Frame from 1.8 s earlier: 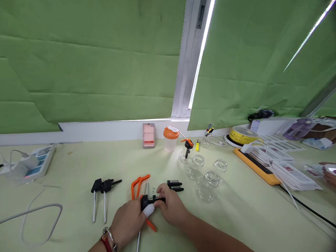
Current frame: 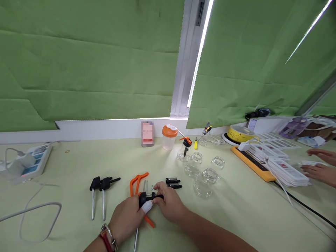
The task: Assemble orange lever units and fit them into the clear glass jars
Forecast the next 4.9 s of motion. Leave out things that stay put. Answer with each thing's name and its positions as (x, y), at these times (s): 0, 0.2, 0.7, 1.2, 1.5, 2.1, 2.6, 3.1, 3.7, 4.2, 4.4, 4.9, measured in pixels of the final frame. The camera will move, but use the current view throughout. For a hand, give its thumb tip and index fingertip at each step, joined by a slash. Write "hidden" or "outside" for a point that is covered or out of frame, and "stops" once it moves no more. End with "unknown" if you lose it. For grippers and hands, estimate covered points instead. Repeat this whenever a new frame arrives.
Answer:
black pump head with orange lever and metal tube: (143, 200) (142, 200) (142, 200) (139, 201) (140, 205) hidden hidden hidden (139, 207) stops
black plastic plunger piece: (158, 196) (157, 196) (158, 195) (159, 197) (170, 196) (178, 194) (180, 196) (175, 200) (171, 192) (173, 192) (173, 191) (176, 191)
left hand: (149, 199)/(141, 210) (149, 199)/(141, 210) (149, 199)/(140, 211) (145, 200)/(137, 212) (145, 206)/(135, 217) (155, 207)/(158, 209) (166, 193)/(168, 198) (168, 190)/(169, 196) (153, 171)/(152, 166) (149, 181)/(154, 184) (146, 176)/(151, 176) (137, 178)/(135, 182)
right hand: (157, 200)/(154, 191) (156, 200)/(154, 194) (156, 200)/(154, 192) (156, 201)/(156, 195) (168, 198)/(168, 196) (178, 194)/(174, 193) (182, 199)/(180, 200) (176, 203)/(176, 204) (171, 196)/(169, 192) (173, 196)/(171, 191) (173, 196)/(171, 191) (164, 212)/(162, 209)

